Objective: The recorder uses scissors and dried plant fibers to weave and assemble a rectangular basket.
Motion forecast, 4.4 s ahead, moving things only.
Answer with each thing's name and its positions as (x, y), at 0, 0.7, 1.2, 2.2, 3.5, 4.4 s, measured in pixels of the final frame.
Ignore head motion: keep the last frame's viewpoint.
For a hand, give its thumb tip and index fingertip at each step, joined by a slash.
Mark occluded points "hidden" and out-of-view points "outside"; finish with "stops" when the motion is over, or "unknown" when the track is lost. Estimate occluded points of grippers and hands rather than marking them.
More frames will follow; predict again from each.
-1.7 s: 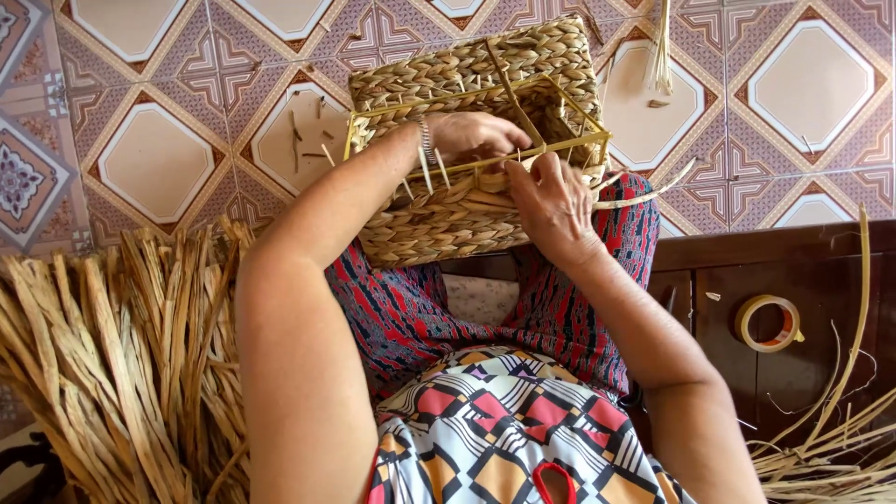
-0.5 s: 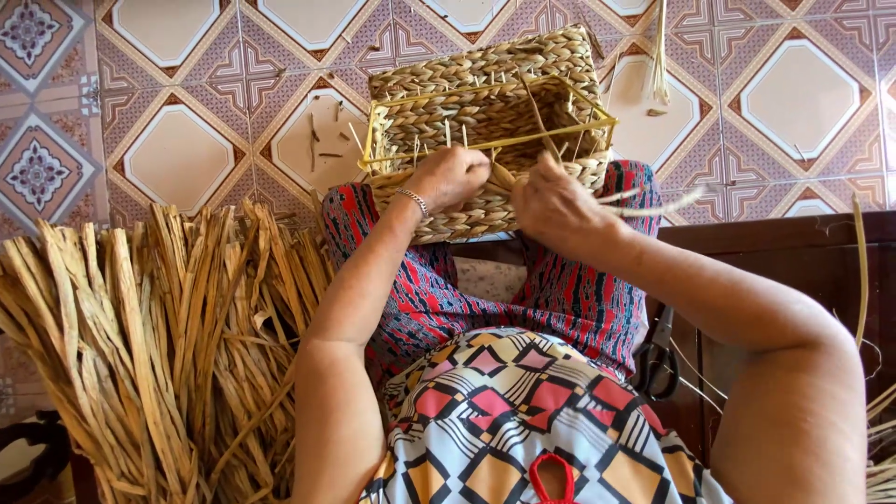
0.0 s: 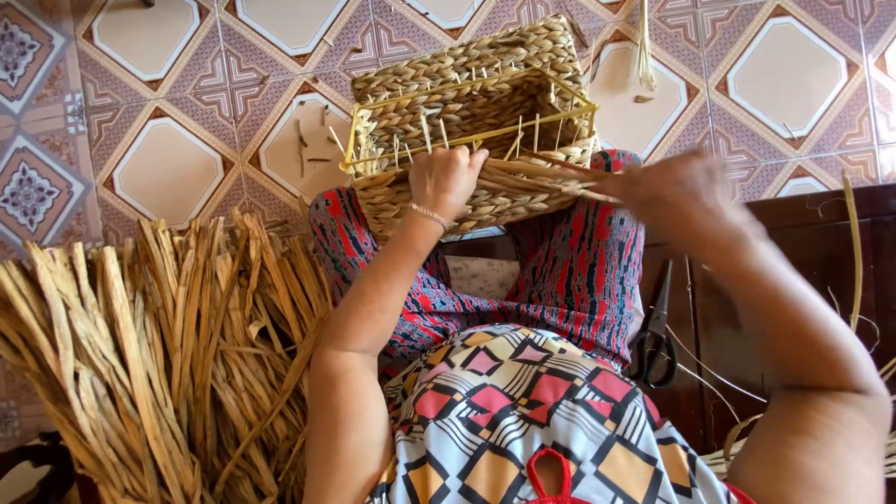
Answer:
left hand: (487, 155)/(462, 173) (511, 147)/(498, 153) (509, 143)/(496, 132) (495, 161)/(499, 128) (501, 144)/(513, 137) (502, 167)/(498, 166)
right hand: (611, 183)/(631, 183) (527, 185)/(526, 175) (532, 172)/(527, 159) (534, 137)/(537, 130) (535, 180)/(539, 171) (516, 144)/(545, 138)

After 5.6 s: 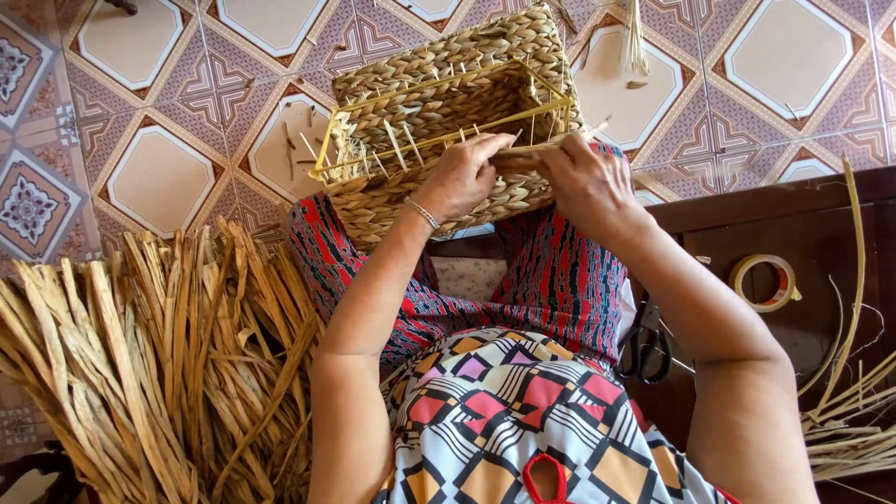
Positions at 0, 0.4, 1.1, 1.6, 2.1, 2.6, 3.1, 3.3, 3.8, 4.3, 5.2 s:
rectangular woven basket with yellow frame: (448, 157) (445, 158) (447, 154) (436, 155) (434, 154) (438, 155) (436, 156) (438, 155) (432, 154) (427, 160) (427, 160)
left hand: (490, 155)/(511, 133) (528, 176)/(510, 162) (499, 156)/(498, 157) (497, 132)/(498, 113) (515, 137)/(519, 133) (533, 162)/(524, 153) (527, 142)/(524, 136) (527, 148)/(520, 145) (523, 129)/(517, 120) (530, 132)/(524, 121) (533, 147)/(536, 138)
right hand: (540, 167)/(547, 161) (532, 139)/(536, 137) (517, 145)/(540, 139) (573, 151)/(605, 150) (555, 175)/(576, 169) (527, 103)/(563, 103) (553, 131)/(588, 133) (553, 128)/(590, 134) (613, 151)/(622, 158) (589, 167)/(603, 143) (554, 132)/(568, 123)

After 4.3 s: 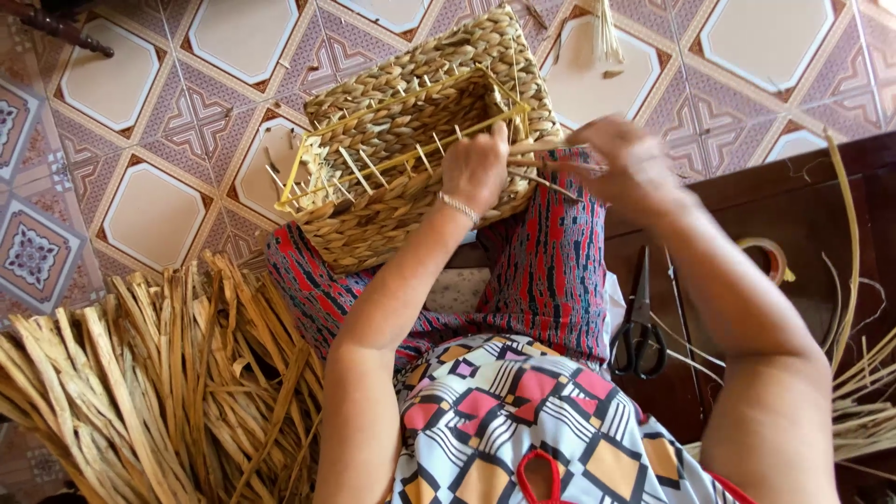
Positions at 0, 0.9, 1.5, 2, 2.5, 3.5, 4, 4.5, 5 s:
rectangular woven basket with yellow frame: (409, 171) (408, 171) (409, 158) (439, 151) (441, 149) (406, 172) (399, 179) stops
long dried fiber strand: hidden hidden hidden hidden (197, 306) hidden (620, 154) (649, 114) (544, 141)
left hand: (505, 136)/(498, 125) (508, 151)/(510, 141) (511, 131)/(502, 97) (201, 265)/(195, 258) (198, 328)/(177, 326) (470, 179)/(469, 168) (493, 161)/(489, 155) (491, 155)/(489, 154) (494, 145)/(504, 129)
right hand: (563, 166)/(575, 141) (526, 134)/(540, 123) (530, 132)/(535, 128) (560, 126)/(564, 123) (582, 110)/(586, 91) unknown

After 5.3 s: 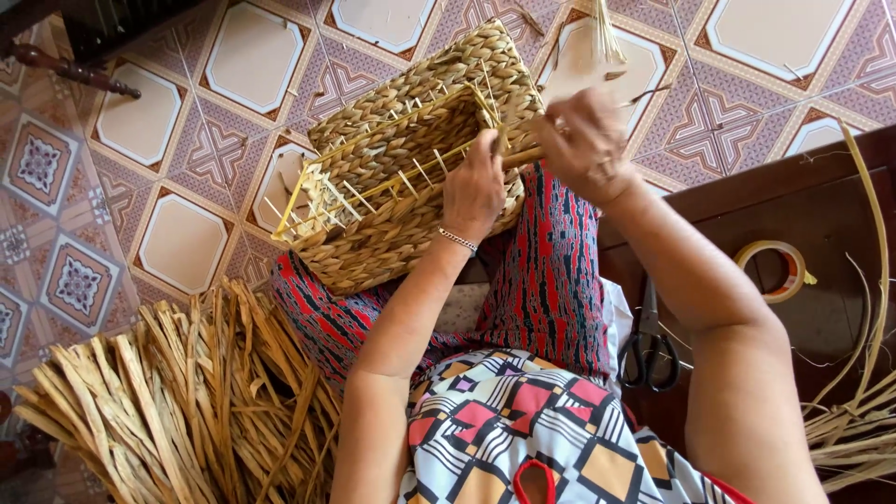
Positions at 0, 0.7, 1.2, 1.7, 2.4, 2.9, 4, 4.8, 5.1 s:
rectangular woven basket with yellow frame: (399, 192) (398, 195) (398, 194) (405, 196) (465, 188) (455, 181) (467, 183) (459, 193) (459, 196)
long dried fiber strand: (525, 157) (528, 166) (534, 171) (541, 167) (457, 319) (406, 346) (512, 216) (530, 185) (503, 183)
left hand: (501, 156)/(496, 139) (499, 177)/(492, 150) (510, 151)/(502, 155) (505, 147)/(493, 148) (363, 239)/(362, 242) (343, 250)/(339, 260) (353, 252)/(354, 269) (371, 276)/(353, 242) (383, 276)/(363, 247)
right hand: (539, 114)/(543, 122) (508, 140)/(511, 129) (522, 129)/(516, 120) (526, 126)/(516, 108) (521, 225)/(511, 239) (405, 381)/(408, 360) (372, 248)/(375, 246) (382, 252)/(394, 243) (375, 230)/(385, 224)

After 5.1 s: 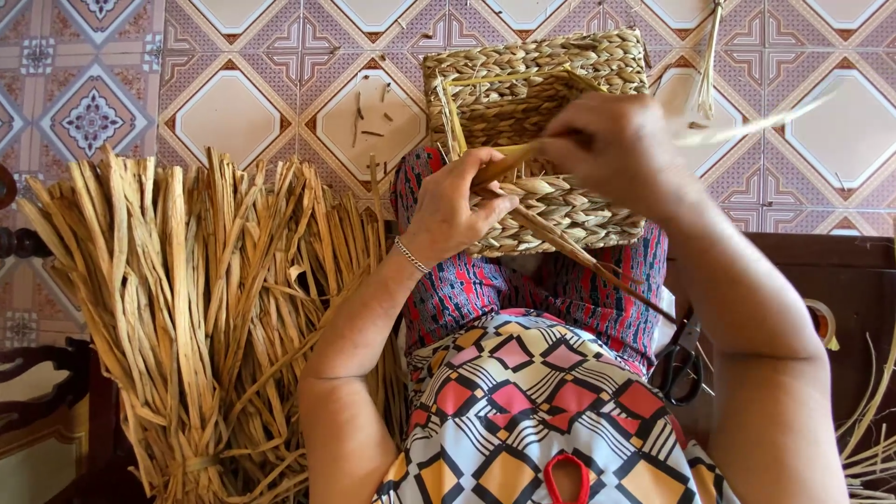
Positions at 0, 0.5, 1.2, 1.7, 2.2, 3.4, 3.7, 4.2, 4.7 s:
long dried fiber strand: (700, 137) (691, 145) (611, 185) (612, 178) (625, 158) (626, 151) (652, 153) (718, 180) (718, 180)
left hand: (510, 195)/(504, 160) (491, 186)/(483, 184) (492, 155)/(492, 137) (495, 164)/(502, 149) (475, 168)/(500, 141) (525, 106)/(519, 109) (525, 131)/(497, 151) (542, 173)/(551, 158) (569, 130)/(588, 125)
right hand: (542, 142)/(553, 140) (520, 166)/(547, 160) (562, 236)/(563, 209) (575, 169)/(576, 159) (509, 202)/(502, 174) (498, 203)/(486, 180) (497, 204)/(487, 181) (533, 196)/(528, 186) (564, 181)/(559, 156)

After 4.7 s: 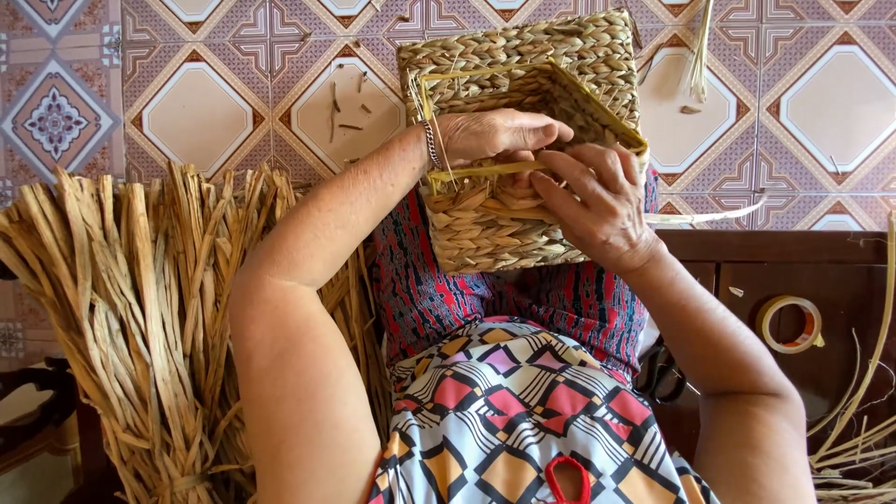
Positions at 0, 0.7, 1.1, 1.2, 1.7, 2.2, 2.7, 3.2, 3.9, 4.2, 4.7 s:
long dried fiber strand: (672, 218) (672, 218) (672, 218) (672, 218) (672, 218) (662, 176) (671, 136) (679, 151) (565, 154) (546, 139) (498, 102)
left hand: (548, 142)/(569, 134) (468, 196)/(464, 183) (473, 199)/(469, 189) (474, 198)/(471, 187) (489, 204)/(479, 176) (480, 195)/(474, 184) (448, 187)/(454, 171) (536, 162)/(544, 161) (493, 135)/(500, 131) (471, 101)/(479, 87) (441, 81)/(437, 94)
right hand: (544, 196)/(537, 173) (547, 190)/(551, 179) (548, 174)/(554, 176) (526, 196)/(530, 198) (520, 264)/(507, 247) (513, 168)/(534, 165) (512, 165)/(530, 141) (516, 179)/(514, 89) (495, 205)/(477, 172) stops

